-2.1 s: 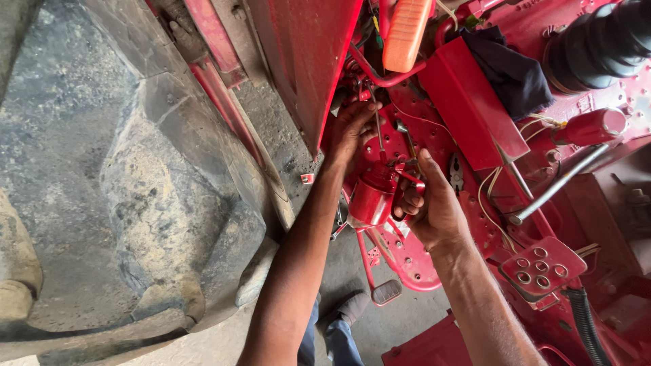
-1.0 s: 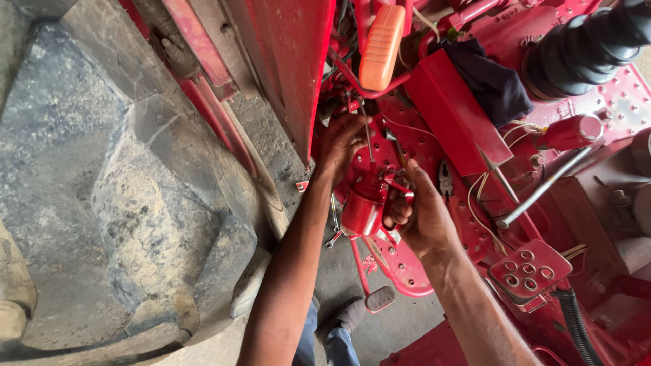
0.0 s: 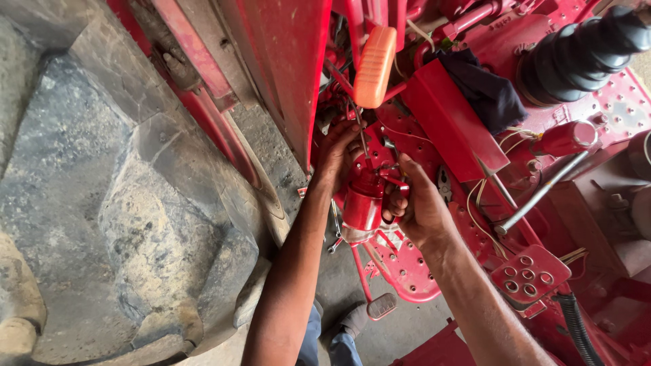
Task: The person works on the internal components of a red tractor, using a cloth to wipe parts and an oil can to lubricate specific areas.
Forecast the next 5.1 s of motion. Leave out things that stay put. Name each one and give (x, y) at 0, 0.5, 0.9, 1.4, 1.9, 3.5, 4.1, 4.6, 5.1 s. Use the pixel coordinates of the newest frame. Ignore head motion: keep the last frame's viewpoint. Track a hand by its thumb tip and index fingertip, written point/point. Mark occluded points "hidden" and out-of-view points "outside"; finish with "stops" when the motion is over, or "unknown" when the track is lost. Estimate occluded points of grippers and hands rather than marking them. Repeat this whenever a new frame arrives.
red oil can: (363, 201) (455, 302) (593, 184) (597, 137) (589, 136) stops
steel spanner with red grip: hidden hidden hidden hidden hidden (338, 243) (335, 240) (342, 228) (354, 208)
left hand: (354, 130)/(355, 123) (354, 130)/(363, 132) (376, 145)/(380, 152) (383, 149)/(380, 157) (386, 151)/(380, 158) (306, 288)/(308, 282) (317, 293)/(320, 286) (330, 237)/(336, 228) (342, 152)/(328, 128)
right hand: (407, 157)/(392, 179) (558, 313)/(527, 305) outside (643, 141)/(626, 149) (641, 181)/(647, 184) (324, 259)/(328, 257) (314, 248)/(317, 252) (343, 326)/(339, 331) (379, 168)/(371, 168)

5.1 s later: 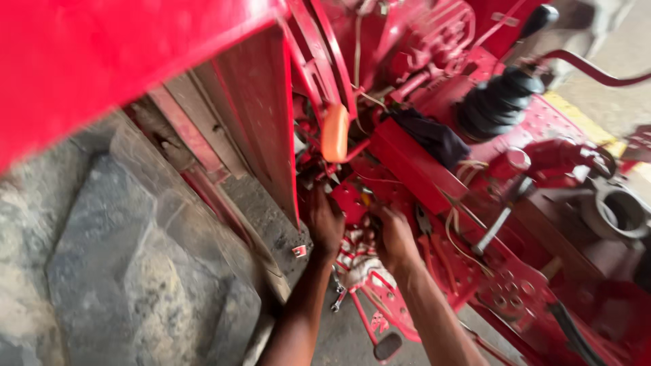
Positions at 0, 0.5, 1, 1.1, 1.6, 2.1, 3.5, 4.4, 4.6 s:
steel spanner with red grip: (356, 252) (374, 201) (337, 190) (335, 186) (334, 173) (346, 177) (337, 181) stops
left hand: (337, 198)/(322, 178) (327, 196)/(318, 176) (314, 197)/(309, 179) (316, 198)/(312, 177) (315, 199)/(312, 180) (316, 198)/(315, 181) stops
right hand: (374, 206)/(367, 208) (365, 205)/(362, 206) (340, 182)/(329, 192) (338, 179)/(328, 185) (335, 174)/(333, 184) (345, 182)/(346, 188) (339, 174)/(331, 178) (342, 177)/(337, 183) (339, 173)/(333, 178)

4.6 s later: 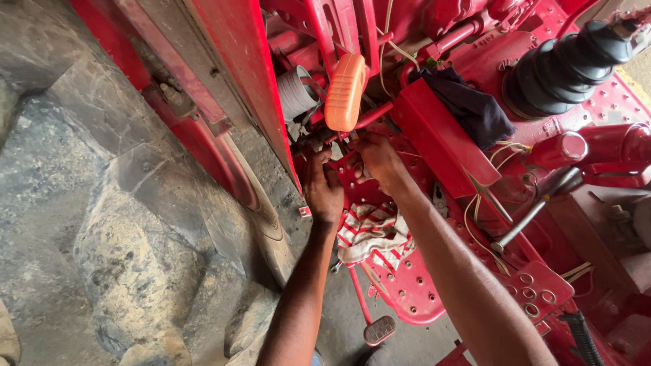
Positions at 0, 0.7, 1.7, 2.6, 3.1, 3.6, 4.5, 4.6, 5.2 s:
steel spanner with red grip: (352, 148) hidden (357, 152) hidden hidden hidden (345, 168) (349, 162) (344, 153)
right hand: (354, 142)/(346, 147) (342, 136)/(341, 135) (357, 134)/(352, 138) (345, 143)/(346, 146) (355, 164)/(361, 134) (349, 140)/(339, 148) (342, 149)/(336, 152) (351, 138)/(343, 142) (342, 152)/(336, 157)

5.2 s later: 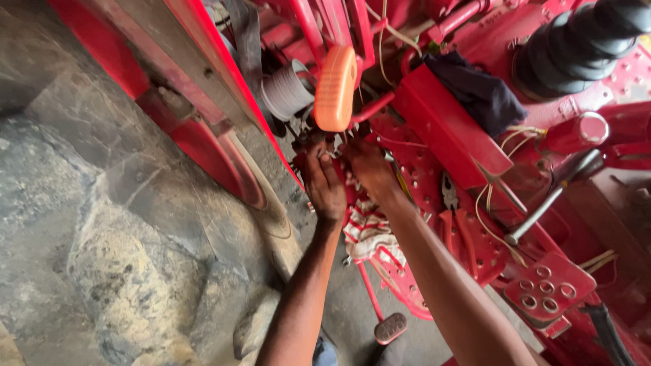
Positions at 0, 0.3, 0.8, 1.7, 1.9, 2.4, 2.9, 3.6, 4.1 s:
steel spanner with red grip: (347, 147) (352, 155) (348, 161) (350, 164) (352, 158) (355, 162) (350, 161) stops
right hand: (344, 146)/(339, 152) (350, 123)/(345, 130) (342, 137)/(339, 142) (343, 143)/(340, 149) (348, 126)/(344, 130) (349, 137)/(345, 144) (340, 141)/(338, 144) (342, 141)/(339, 143) (342, 136)/(338, 140)

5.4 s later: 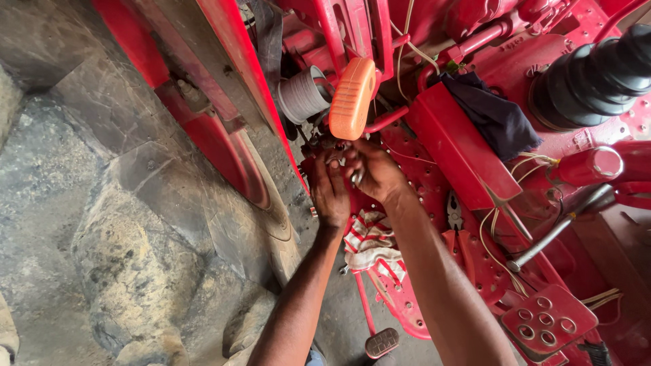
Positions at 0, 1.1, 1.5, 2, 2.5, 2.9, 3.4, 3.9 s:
right hand: (357, 140)/(351, 147) (356, 146)/(350, 150) (358, 147)/(353, 153) (353, 151)/(348, 159) (351, 157)/(347, 162) (353, 147)/(348, 149) (359, 141)/(352, 150) (363, 136)/(359, 149)

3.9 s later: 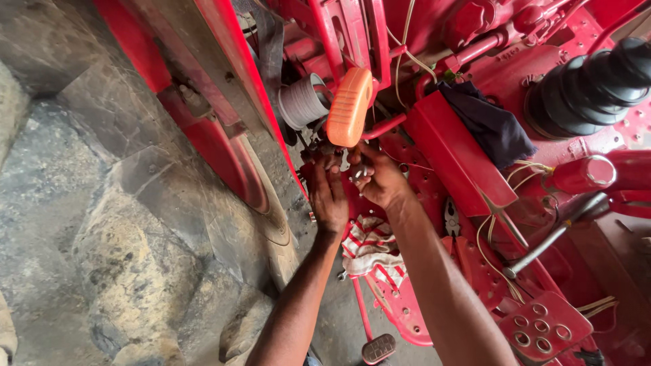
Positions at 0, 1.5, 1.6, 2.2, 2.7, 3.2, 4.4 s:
steel spanner with red grip: (359, 169) (363, 171) (356, 170) (362, 169) (355, 177) (354, 178) (341, 162)
right hand: (362, 142)/(358, 154) (365, 142)/(359, 151) (360, 146)/(355, 158) (361, 144)/(357, 149) (356, 156)/(352, 164) (351, 161)/(349, 170) (337, 137)/(334, 138)

